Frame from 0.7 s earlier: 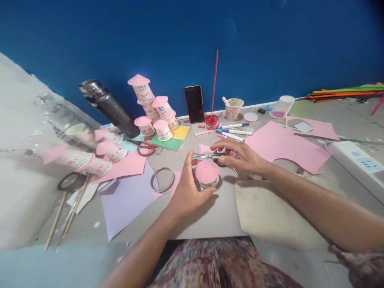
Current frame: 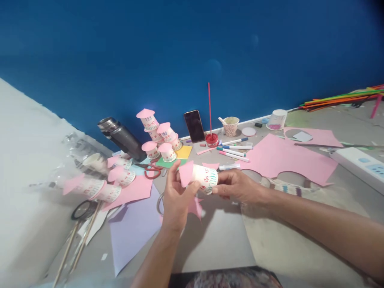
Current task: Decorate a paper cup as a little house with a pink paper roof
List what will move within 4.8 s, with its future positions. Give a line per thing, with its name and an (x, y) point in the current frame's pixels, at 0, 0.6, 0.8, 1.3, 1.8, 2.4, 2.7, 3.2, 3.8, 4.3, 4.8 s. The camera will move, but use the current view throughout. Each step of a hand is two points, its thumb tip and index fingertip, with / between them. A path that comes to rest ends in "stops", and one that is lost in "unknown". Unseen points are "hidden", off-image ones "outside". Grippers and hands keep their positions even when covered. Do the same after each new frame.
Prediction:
decorated paper cup with pink cone roof: (200, 176) (200, 180) (201, 180) (203, 180) (204, 181) (201, 185) (200, 189) (201, 188) (202, 181) (202, 184) (202, 184)
left hand: (198, 180)/(180, 160) (176, 179)/(184, 164) (180, 174)/(192, 164) (182, 171)/(197, 167) (189, 170)/(201, 169) (182, 171)/(197, 168) (178, 172)/(199, 169) (179, 171)/(200, 169) (185, 174)/(196, 168) stops
right hand: (209, 195)/(214, 195) (212, 190)/(221, 196) (212, 191)/(222, 196) (213, 188)/(225, 195) (216, 187)/(224, 195) (209, 200)/(220, 206) (211, 208)/(210, 210) (208, 207)/(212, 209) (213, 190)/(224, 197) (216, 196)/(227, 200) (216, 196)/(225, 200)

